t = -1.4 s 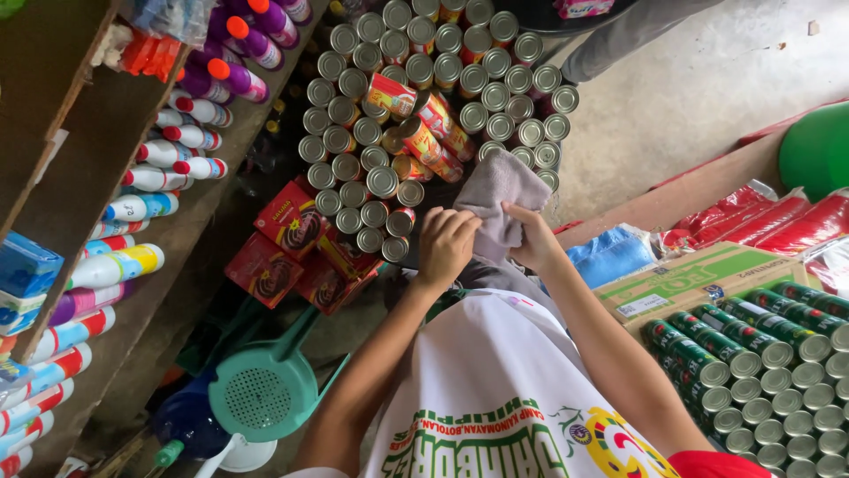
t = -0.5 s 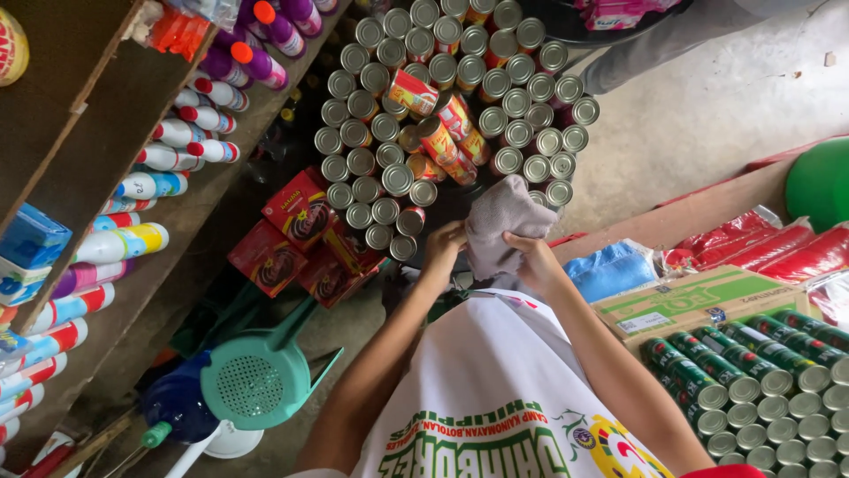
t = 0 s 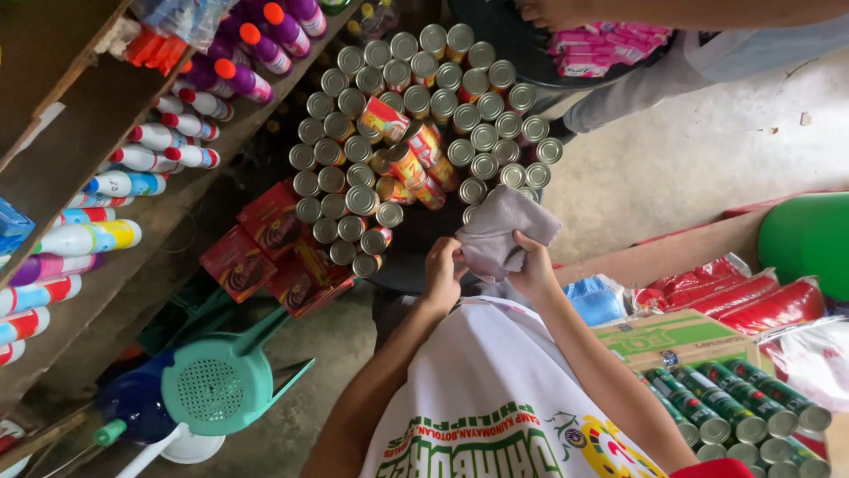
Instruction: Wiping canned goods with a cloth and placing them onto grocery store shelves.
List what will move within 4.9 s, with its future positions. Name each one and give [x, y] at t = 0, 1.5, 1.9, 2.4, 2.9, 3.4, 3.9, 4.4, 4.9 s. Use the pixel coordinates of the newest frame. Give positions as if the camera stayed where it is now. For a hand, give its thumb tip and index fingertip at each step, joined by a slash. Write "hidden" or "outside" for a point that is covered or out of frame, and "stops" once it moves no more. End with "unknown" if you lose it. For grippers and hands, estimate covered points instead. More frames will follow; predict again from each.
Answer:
grey-lilac cloth: [504, 232] [588, 221] [603, 228] [634, 229] [645, 233] [633, 196] [556, 160] [491, 144] [477, 186]
pink Bongga can: hidden [525, 213] [525, 213] [525, 213] [525, 213] [576, 202] [521, 194] [470, 187] [478, 187]
left hand: [454, 244]/[454, 246] [577, 242]/[564, 230] [537, 253]/[520, 246] [516, 243]/[500, 242] [532, 226]/[516, 207] [581, 209]/[560, 182] [508, 151]/[511, 130] [442, 171]/[466, 159] [443, 160]/[467, 145]
right hand: [513, 230]/[500, 220] [647, 213]/[595, 200] [619, 225]/[603, 214] [679, 225]/[645, 211] [684, 231]/[652, 215] [634, 208]/[629, 192] [527, 198]/[556, 128] [476, 198]/[471, 147] [469, 209]/[474, 160]

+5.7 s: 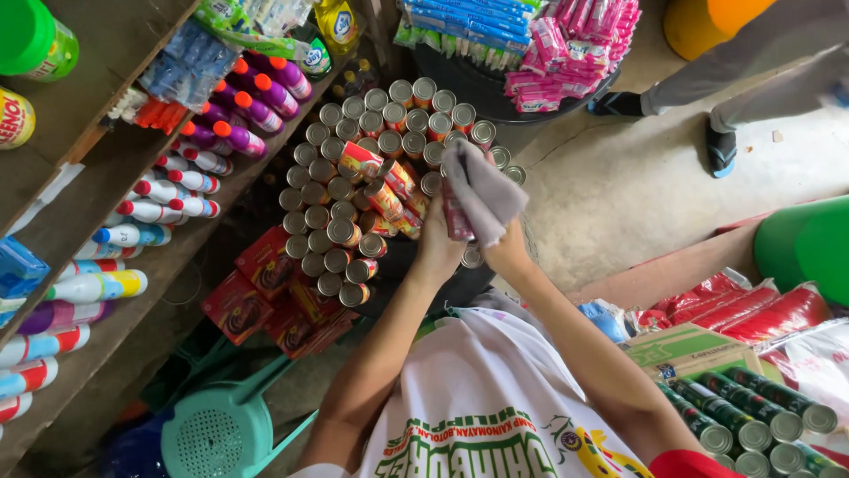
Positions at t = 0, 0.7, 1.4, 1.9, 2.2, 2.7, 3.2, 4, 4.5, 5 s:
grey-lilac cloth: [483, 190] [441, 237] [475, 182] [470, 190] [451, 221] [454, 194] [461, 189] [484, 171] [488, 185] [470, 189]
pink Bongga can: [458, 215] [433, 179] [442, 206] [443, 217] [443, 216] [444, 215] [445, 214] [453, 205] [465, 204] [418, 188]
left hand: [473, 211]/[465, 176] [423, 186]/[451, 171] [424, 198]/[452, 182] [457, 231]/[448, 194] [438, 224]/[426, 191] [443, 223]/[432, 194] [451, 228]/[438, 192] [463, 207]/[459, 187] [484, 226]/[464, 187] [408, 192]/[428, 180]
right hand: [456, 226]/[453, 183] [438, 269]/[428, 231] [448, 228]/[449, 175] [460, 212]/[447, 174] [464, 243]/[441, 207] [456, 227]/[441, 187] [461, 222]/[448, 185] [470, 209]/[470, 181] [491, 175]/[465, 182] [461, 220]/[456, 189]

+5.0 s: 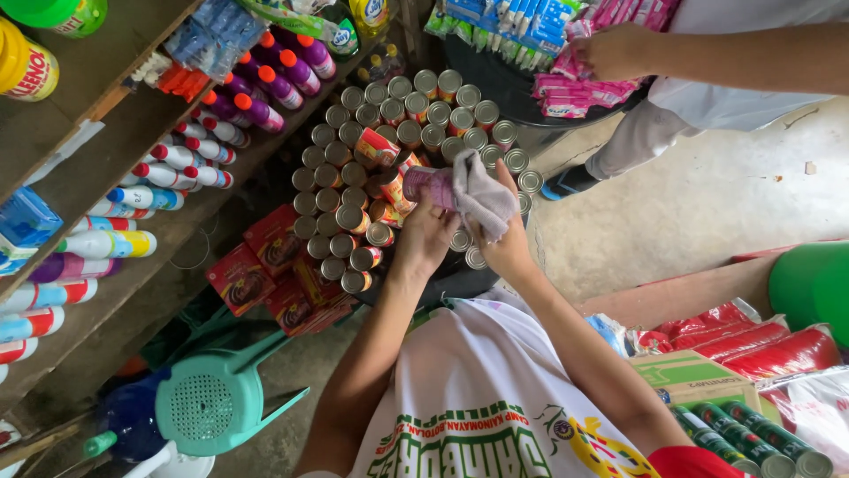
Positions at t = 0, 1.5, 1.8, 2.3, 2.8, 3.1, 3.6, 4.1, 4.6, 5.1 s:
grey-lilac cloth: [483, 194] [499, 235] [511, 229] [502, 218] [468, 212] [442, 241] [448, 213] [449, 234] [473, 230] [490, 167]
pink Bongga can: [431, 187] [464, 180] [471, 180] [456, 190] [433, 211] [407, 216] [423, 239] [438, 230] [454, 221] [471, 211]
left hand: [421, 190]/[442, 181] [447, 185]/[481, 176] [461, 182]/[490, 172] [441, 195]/[467, 181] [430, 215]/[426, 185] [406, 217]/[419, 203] [432, 254]/[405, 218] [438, 237]/[422, 207] [472, 243]/[449, 204] [454, 212]/[457, 190]
right hand: [471, 224]/[469, 192] [485, 252]/[480, 221] [491, 246]/[489, 218] [483, 231]/[491, 195] [457, 220]/[462, 194] [436, 256]/[434, 231] [447, 214]/[429, 225] [456, 259]/[450, 224] [494, 253]/[470, 221] [493, 196]/[487, 181]

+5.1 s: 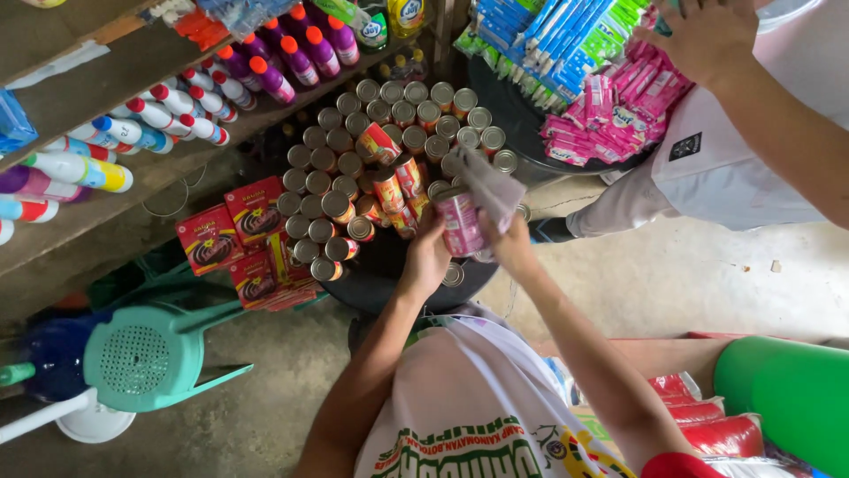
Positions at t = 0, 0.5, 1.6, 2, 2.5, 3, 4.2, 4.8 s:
grey-lilac cloth: [488, 186] [469, 172] [475, 222] [478, 203] [471, 236] [448, 240] [469, 224] [465, 248]
pink Bongga can: [460, 222] [460, 236] [474, 240] [479, 242] [459, 259] hidden [400, 249] [379, 238]
left hand: [445, 219]/[452, 199] [439, 224]/[452, 204] [455, 227]/[450, 198] [484, 269]/[462, 219] [467, 283]/[454, 236] [438, 258]/[430, 229] [407, 262]/[392, 230] [336, 297]/[328, 250]
right hand: [484, 213]/[482, 199] [475, 211]/[468, 197] [462, 254]/[470, 212] [508, 212]/[468, 213] [458, 245]/[445, 239] [460, 275]/[448, 230] [441, 266]/[443, 241] [389, 268]/[376, 247]

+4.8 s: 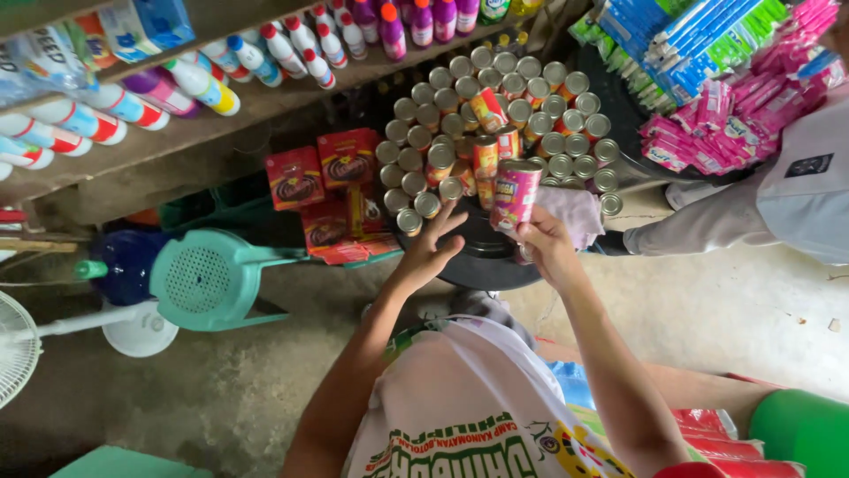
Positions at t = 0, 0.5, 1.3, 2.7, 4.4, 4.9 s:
pink Bongga can: [515, 197] [419, 184] outside hidden hidden hidden
left hand: [464, 242]/[456, 200] [291, 286]/[290, 262] outside unknown
right hand: [521, 225]/[506, 206] [423, 217]/[416, 186] outside unknown

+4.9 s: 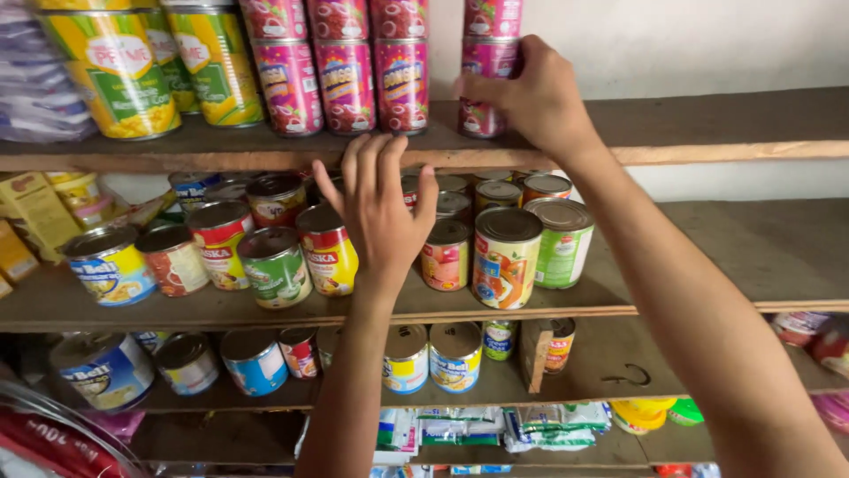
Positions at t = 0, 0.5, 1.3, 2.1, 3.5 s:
pink Bongga can: [492, 16] [486, 23] outside outside [467, 36]
pink Bongga can: [487, 88] [482, 93] [475, 89] [449, 85] [454, 97]
left hand: [427, 170]/[400, 142] [424, 172]/[398, 146] [418, 169]/[396, 140] [428, 184]/[404, 157] [431, 181]/[411, 156]
right hand: [462, 87]/[504, 71] [489, 85]/[484, 57] [468, 46]/[470, 36] [435, 54]/[439, 50] [436, 83]/[434, 60]

